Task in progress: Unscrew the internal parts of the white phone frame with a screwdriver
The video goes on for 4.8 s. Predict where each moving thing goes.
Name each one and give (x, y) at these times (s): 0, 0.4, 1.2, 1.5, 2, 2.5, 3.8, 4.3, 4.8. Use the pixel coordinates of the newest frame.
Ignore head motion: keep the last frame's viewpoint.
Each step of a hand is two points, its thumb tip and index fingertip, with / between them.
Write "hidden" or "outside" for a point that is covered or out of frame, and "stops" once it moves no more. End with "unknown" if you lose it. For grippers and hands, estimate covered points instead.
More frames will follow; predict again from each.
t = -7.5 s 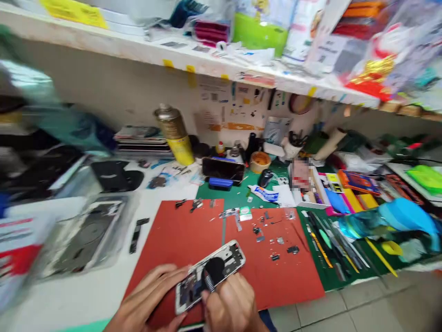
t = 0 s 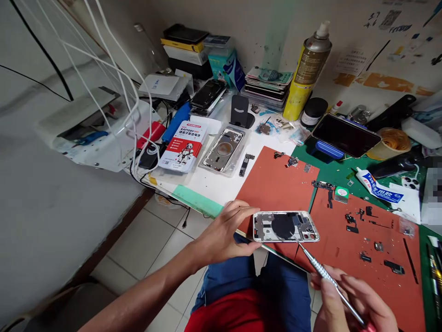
silver screwdriver with red cap: (331, 282) (291, 245) (288, 244) (284, 238) (279, 233) (283, 235) (284, 238) (284, 241) (302, 251)
left hand: (257, 241)/(263, 211) (264, 245)/(266, 222) (263, 243)/(268, 223) (262, 243)/(268, 220) (258, 243)/(267, 217) (257, 243)/(268, 213) (259, 242)/(269, 213) (260, 243)/(268, 214) (264, 252)/(267, 221)
right hand: (325, 275)/(343, 278) (287, 244)/(288, 243) (283, 241)/(286, 242) (279, 239)/(283, 239) (277, 242)/(279, 237) (279, 241)/(283, 235) (279, 244)/(282, 239) (280, 244)/(284, 240) (300, 246)/(306, 249)

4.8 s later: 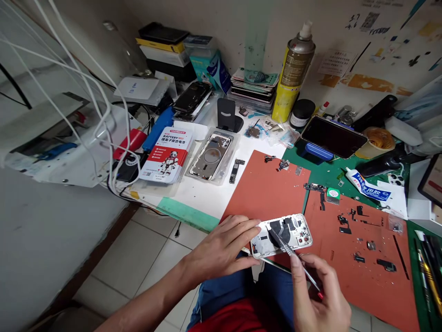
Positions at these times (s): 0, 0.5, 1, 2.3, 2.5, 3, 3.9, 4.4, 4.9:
silver screwdriver with red cap: (297, 261) (303, 262) (308, 265) (294, 257) (294, 256) (293, 256) (287, 248) stops
left hand: (259, 264)/(261, 231) (264, 221)/(267, 230) (270, 186)/(272, 188) (257, 251)/(272, 224) (258, 251)/(272, 223) (259, 250)/(271, 223) (258, 252)/(271, 225) (262, 252)/(277, 228) (263, 252)/(279, 228)
right hand: (295, 256)/(301, 258) (305, 255)/(306, 257) (310, 260)/(311, 263) (288, 254)/(294, 255) (288, 254)/(294, 254) (288, 253)/(294, 256) (286, 254)/(290, 247) (284, 257)/(287, 249) (285, 258)/(285, 252)

